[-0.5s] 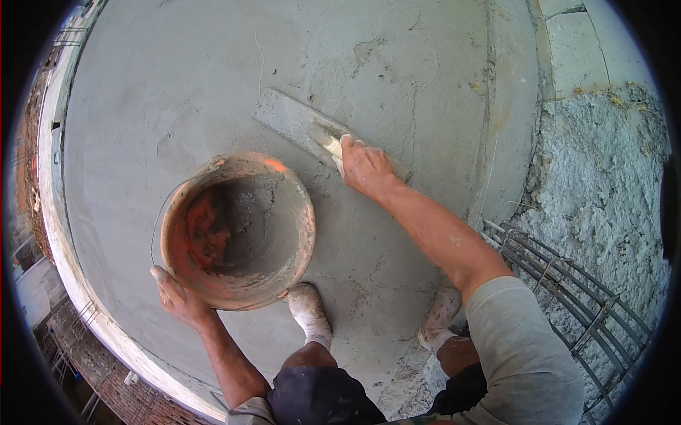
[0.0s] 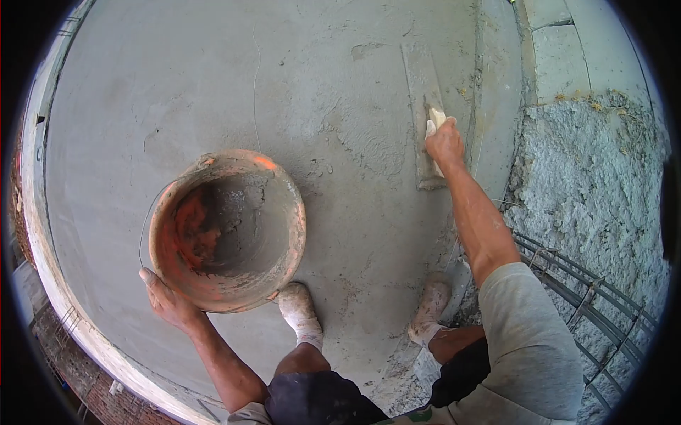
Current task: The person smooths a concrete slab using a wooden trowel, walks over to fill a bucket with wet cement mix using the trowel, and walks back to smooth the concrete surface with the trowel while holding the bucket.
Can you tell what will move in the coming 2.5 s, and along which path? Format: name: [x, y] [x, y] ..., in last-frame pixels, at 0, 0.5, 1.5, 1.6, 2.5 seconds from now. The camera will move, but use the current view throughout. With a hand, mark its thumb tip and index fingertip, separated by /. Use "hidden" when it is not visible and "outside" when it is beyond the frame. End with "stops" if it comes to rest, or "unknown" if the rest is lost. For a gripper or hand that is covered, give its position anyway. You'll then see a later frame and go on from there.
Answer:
trowel with wooden handle: [428, 115] [415, 73] [305, 112] [316, 87] [430, 67]
left hand: [142, 271]/[168, 271] [147, 273]/[163, 272] [145, 273]/[163, 272] [149, 275]/[164, 274] [147, 277]/[150, 277]
right hand: [430, 127]/[447, 127] [415, 73]/[427, 78] [326, 131]/[324, 118] [330, 102]/[332, 90] [432, 59]/[437, 65]

